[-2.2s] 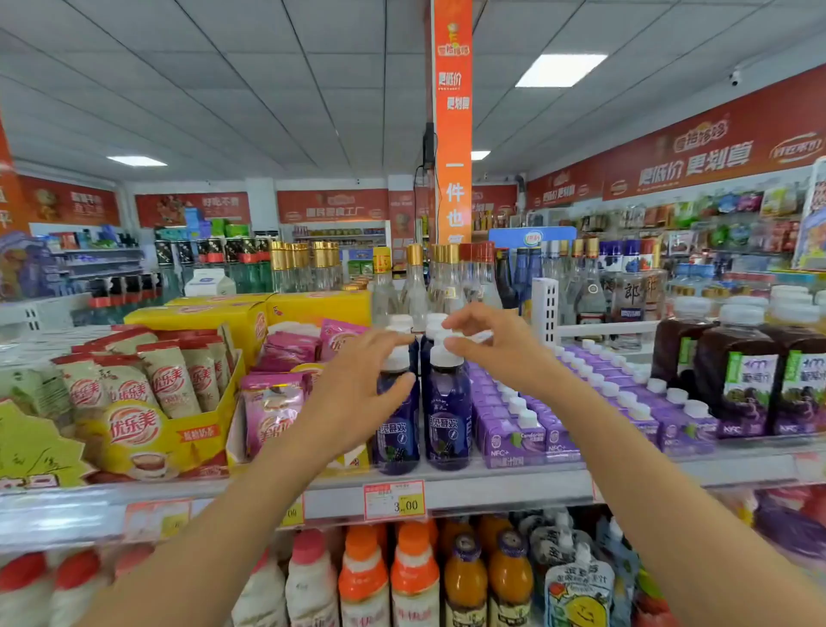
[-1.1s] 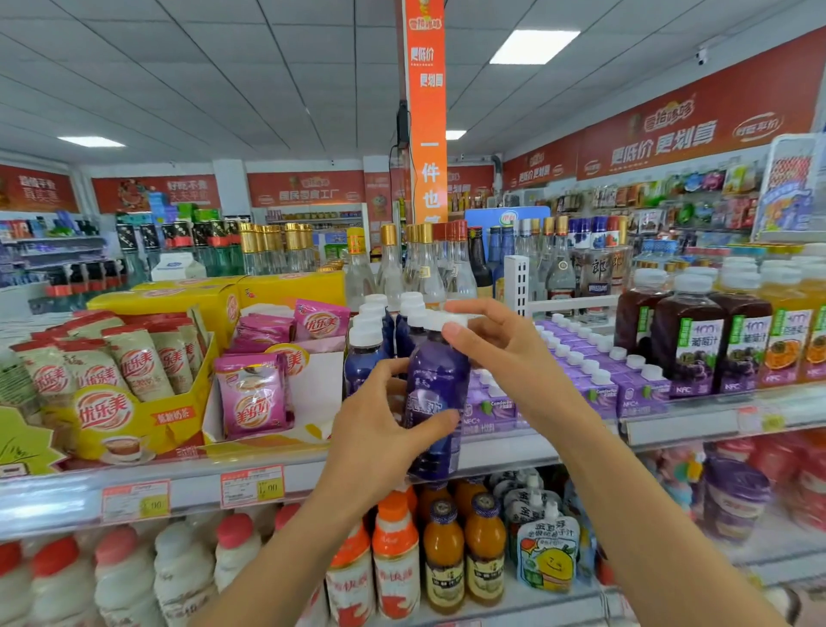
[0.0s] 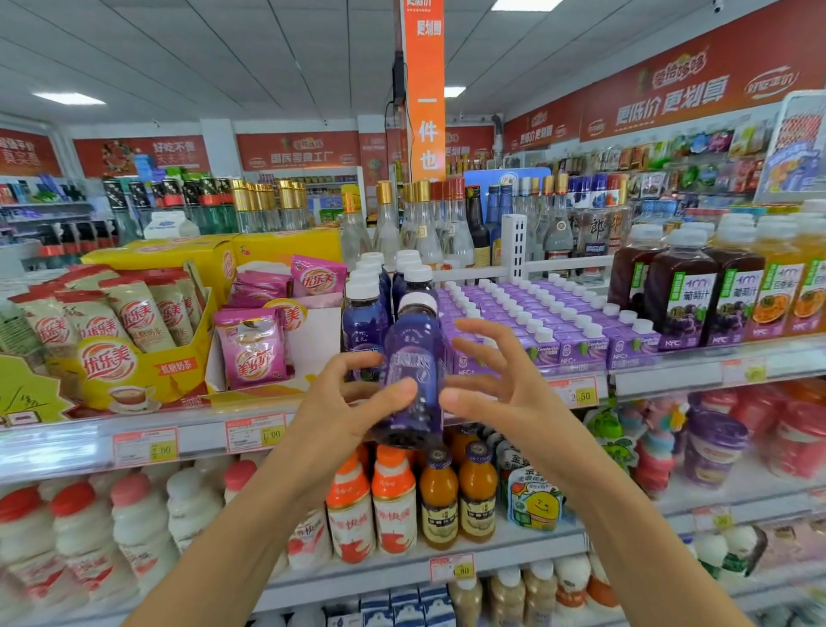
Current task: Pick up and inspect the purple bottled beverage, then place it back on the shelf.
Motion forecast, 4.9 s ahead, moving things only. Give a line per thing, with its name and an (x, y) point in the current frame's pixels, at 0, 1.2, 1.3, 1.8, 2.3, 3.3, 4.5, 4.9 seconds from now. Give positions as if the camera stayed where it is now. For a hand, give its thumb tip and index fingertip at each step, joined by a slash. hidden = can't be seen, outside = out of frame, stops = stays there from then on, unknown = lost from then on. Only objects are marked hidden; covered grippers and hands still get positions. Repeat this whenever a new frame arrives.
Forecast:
purple drink bottle with white cap: (413, 371) (434, 367) (435, 360) (429, 355) (433, 327) (403, 334) stops
purple drink bottle with white cap: (364, 331) (364, 331) (364, 331) (364, 331) (364, 331) (361, 333) (302, 403) (306, 444)
left hand: (428, 386)/(390, 356) (433, 409)/(417, 360) (428, 404)/(415, 349) (429, 394)/(419, 346) (444, 360)/(424, 309) (364, 359)/(341, 297) (297, 400)/(340, 403) (305, 458)/(306, 404)
right hand: (445, 395)/(447, 331) (451, 361)/(438, 327) (453, 358)/(445, 316) (441, 326)/(434, 299) (436, 259)/(433, 246) (354, 291)/(367, 261) (354, 408)/(348, 369) (356, 423)/(341, 402)

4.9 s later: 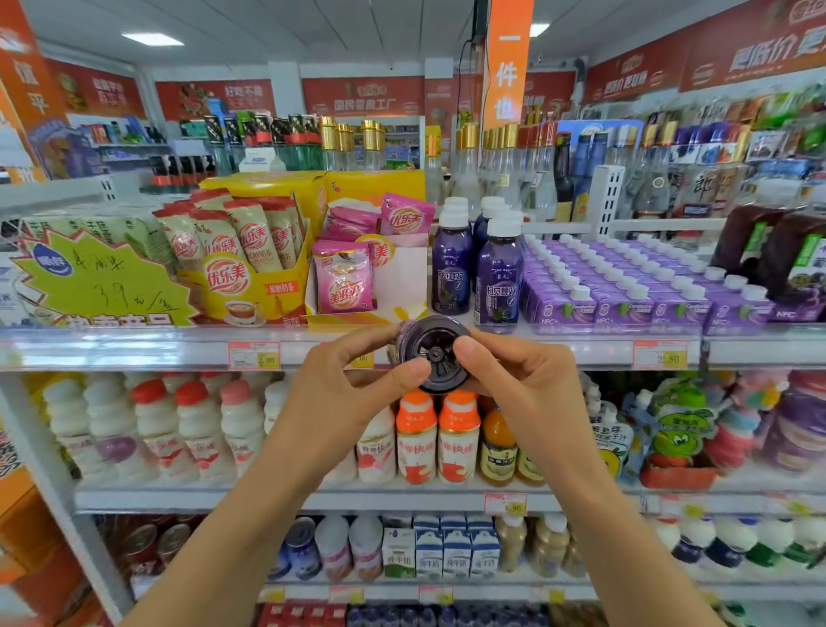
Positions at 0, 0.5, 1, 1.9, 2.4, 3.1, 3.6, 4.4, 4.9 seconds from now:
purple drink bottle with white cap: (431, 352) (435, 348) (436, 340) (456, 313) (458, 223) (452, 246) (481, 222) stops
purple drink bottle with white cap: (450, 264) (450, 264) (450, 264) (450, 264) hidden hidden (452, 209) (502, 141) (514, 181)
left hand: (426, 365)/(416, 324) (427, 375)/(411, 337) (441, 372)/(426, 351) (463, 365)/(428, 329) (451, 307)/(430, 241) (449, 308)/(436, 242) (452, 274)/(449, 216) (463, 254)/(453, 210) (475, 239)/(446, 197)
right hand: (465, 344)/(451, 324) (455, 337)/(430, 328) (440, 339)/(458, 305) (456, 256)/(462, 249) (458, 194)/(462, 169) (446, 228)/(453, 222) (442, 218)/(446, 212) (541, 105)/(526, 129) (558, 159)/(535, 190)

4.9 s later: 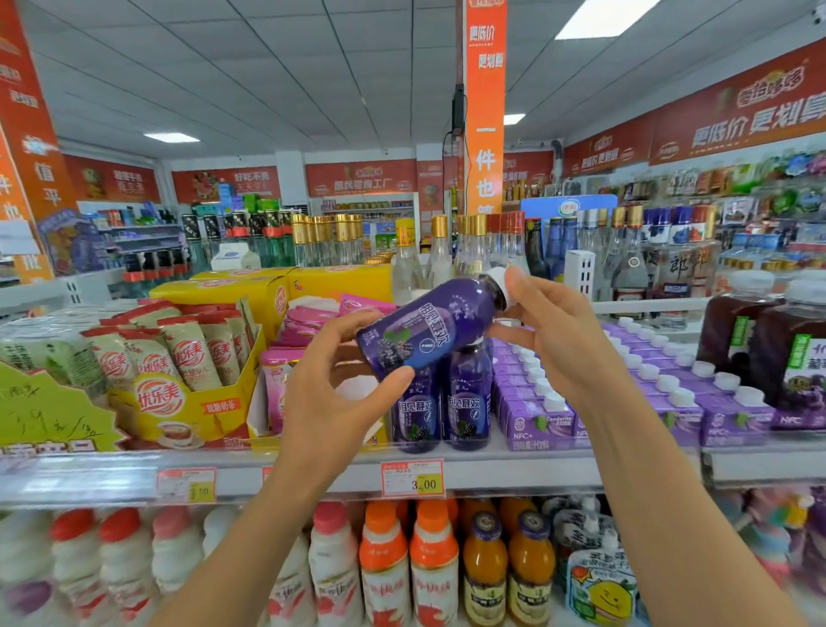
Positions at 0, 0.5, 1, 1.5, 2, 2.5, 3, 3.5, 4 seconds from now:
purple drink bottle with white cap: (432, 326) (418, 421) (420, 430) (417, 417) (394, 420) (378, 439) (400, 415) (395, 373) (423, 223)
left hand: (414, 367)/(381, 320) (385, 461)/(366, 383) (366, 419)/(345, 381) (362, 409)/(358, 397) (354, 441)/(337, 359) (395, 474)/(378, 368) (360, 449)/(342, 384) (358, 403)/(388, 385) (402, 371)/(395, 308)
right hand: (505, 272)/(484, 304) (455, 400)/(458, 370) (462, 449)/(467, 378) (484, 417)/(473, 360) (455, 441)/(449, 364) (421, 470)/(418, 389) (478, 389)/(464, 365) (473, 306)/(448, 291) (445, 156)/(459, 160)

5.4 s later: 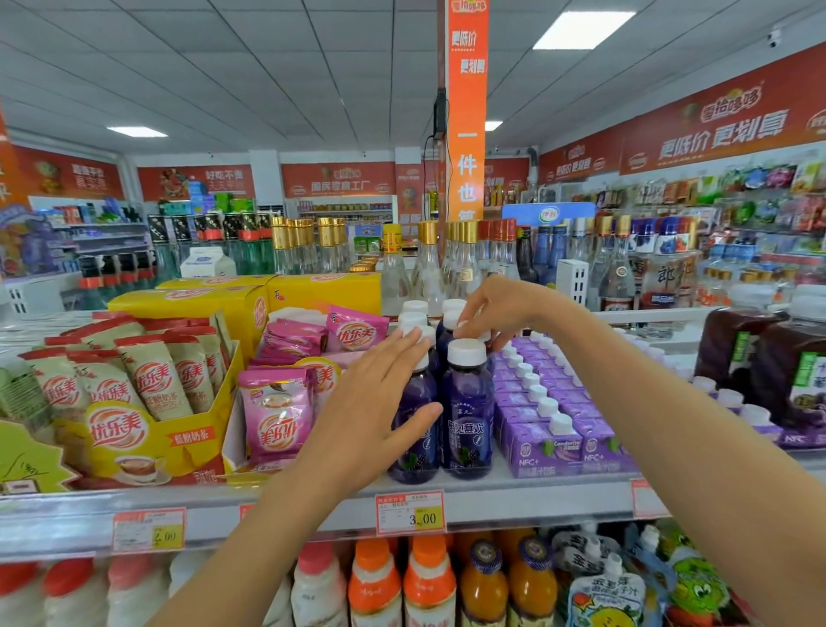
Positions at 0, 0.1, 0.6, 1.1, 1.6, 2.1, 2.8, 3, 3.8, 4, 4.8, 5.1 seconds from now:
purple drink bottle with white cap: (471, 334) (485, 340) (559, 281) (499, 429) (482, 481) (471, 492) (424, 488) (456, 472) (529, 242) (516, 253) (462, 335) (469, 335)
left hand: (439, 404)/(429, 333) (441, 402)/(430, 332) (473, 381)/(445, 315) (427, 439)/(409, 366) (392, 469)/(381, 399) (397, 475)/(387, 397) (412, 494)/(387, 394) (403, 502)/(382, 404) (472, 383)/(434, 291) (464, 405)/(434, 327) (450, 394)/(433, 327) (448, 383)/(441, 326)
right hand: (453, 333)/(460, 332) (466, 312)/(474, 315) (616, 239)/(601, 262) (536, 414)/(522, 355) (514, 472)/(505, 397) (504, 487)/(505, 418) (480, 471)/(460, 430) (509, 442)/(505, 399) (589, 180)/(579, 174) (536, 194)/(534, 181) (435, 328)/(461, 324) (449, 304)/(469, 315)

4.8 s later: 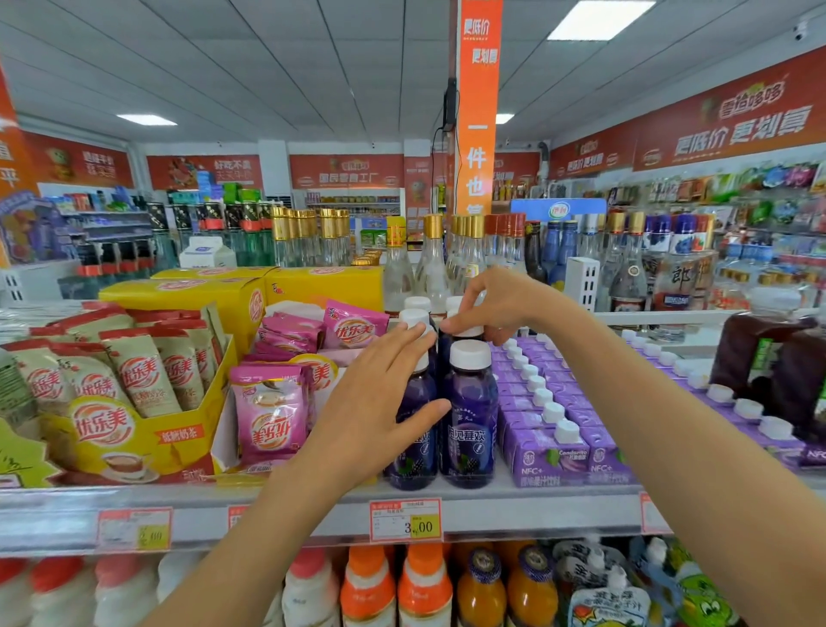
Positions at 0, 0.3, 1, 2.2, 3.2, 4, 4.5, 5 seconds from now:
purple drink bottle with white cap: (461, 329) (461, 329) (494, 298) (457, 417) (423, 476) (460, 427) (539, 213) (473, 294)
left hand: (451, 399)/(435, 326) (448, 388)/(442, 326) (451, 383)/(454, 333) (404, 456)/(371, 357) (459, 478)/(409, 349) (415, 468)/(394, 373) (471, 377)/(443, 298) (447, 384)/(458, 335)
right hand: (437, 327)/(464, 323) (452, 302)/(474, 313) (523, 249)/(529, 268) (526, 378)/(501, 380) (456, 476)/(446, 395) (548, 354)/(521, 331) (585, 149)/(585, 136) (467, 267)/(468, 250)

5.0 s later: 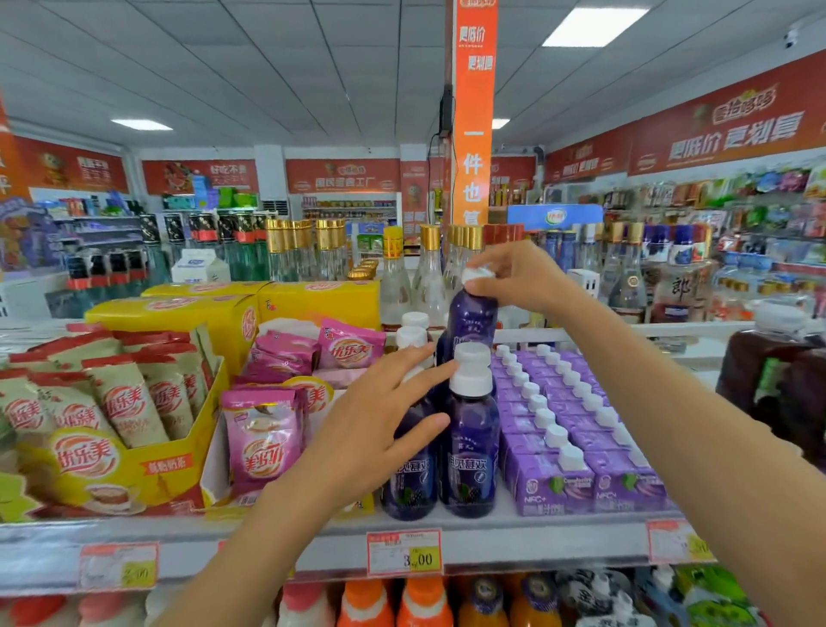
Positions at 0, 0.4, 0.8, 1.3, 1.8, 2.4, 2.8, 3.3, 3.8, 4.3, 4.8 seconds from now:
purple drink bottle with white cap: (472, 317) (453, 340) stops
purple drink bottle with white cap: (412, 340) (412, 340) (409, 340) (436, 292) (431, 343) (391, 448) (401, 456) (403, 470) (413, 454) (423, 380) (426, 271)
left hand: (447, 413)/(458, 359) (440, 416)/(451, 360) (435, 419)/(443, 363) (430, 413)/(436, 350) (408, 388)/(381, 315) (352, 469)/(330, 402) (343, 482)/(327, 397) (339, 486)/(359, 478) (386, 531)/(359, 424) (399, 444)/(363, 364) (440, 445)/(429, 352)
right hand: (466, 285)/(467, 266) (450, 341)/(451, 331) (396, 337)/(400, 330) (465, 239)/(463, 241) (517, 285)/(491, 286) (482, 421)/(459, 361) (497, 413)/(471, 375) (494, 367)/(469, 352) (496, 375)/(466, 385) (501, 301)/(485, 282) (444, 219)/(440, 195)

